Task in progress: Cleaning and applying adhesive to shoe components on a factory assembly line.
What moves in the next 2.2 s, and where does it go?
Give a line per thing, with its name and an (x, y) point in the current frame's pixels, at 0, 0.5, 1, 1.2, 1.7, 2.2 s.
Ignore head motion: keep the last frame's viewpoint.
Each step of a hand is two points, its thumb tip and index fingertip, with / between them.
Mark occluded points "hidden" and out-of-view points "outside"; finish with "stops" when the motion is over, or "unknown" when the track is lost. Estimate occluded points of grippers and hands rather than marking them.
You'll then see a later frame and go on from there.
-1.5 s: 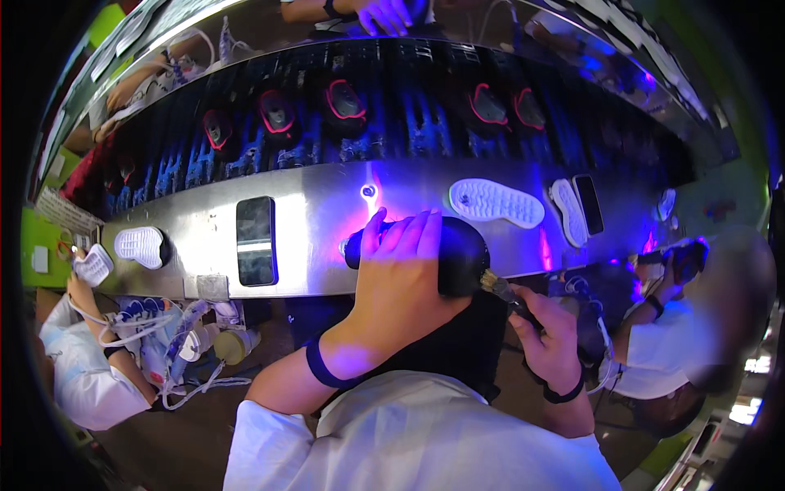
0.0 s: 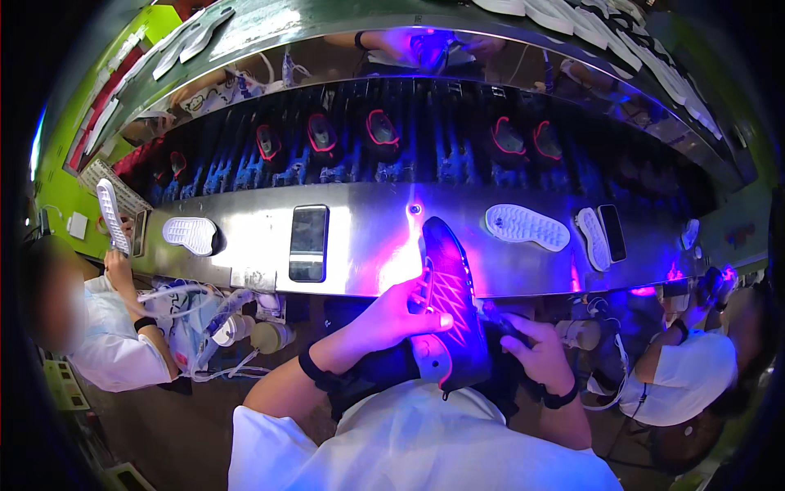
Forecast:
black shoe upper with red laces: (450, 304) (451, 297) (472, 305) (468, 310) (455, 279) (456, 269)
adhesive brush with dark handle: (505, 323) (509, 320) (524, 337) (519, 312) (517, 307) (539, 304)
left hand: (449, 324)/(452, 288) (450, 308)/(448, 271) (473, 314)/(469, 273) (468, 315)/(465, 276) (455, 280)/(443, 246) (447, 251)/(448, 252)
right hand: (501, 335)/(498, 306) (514, 342)/(505, 318) (526, 356)/(522, 329) (519, 334)/(514, 306) (527, 327)/(516, 301) (542, 324)/(538, 296)

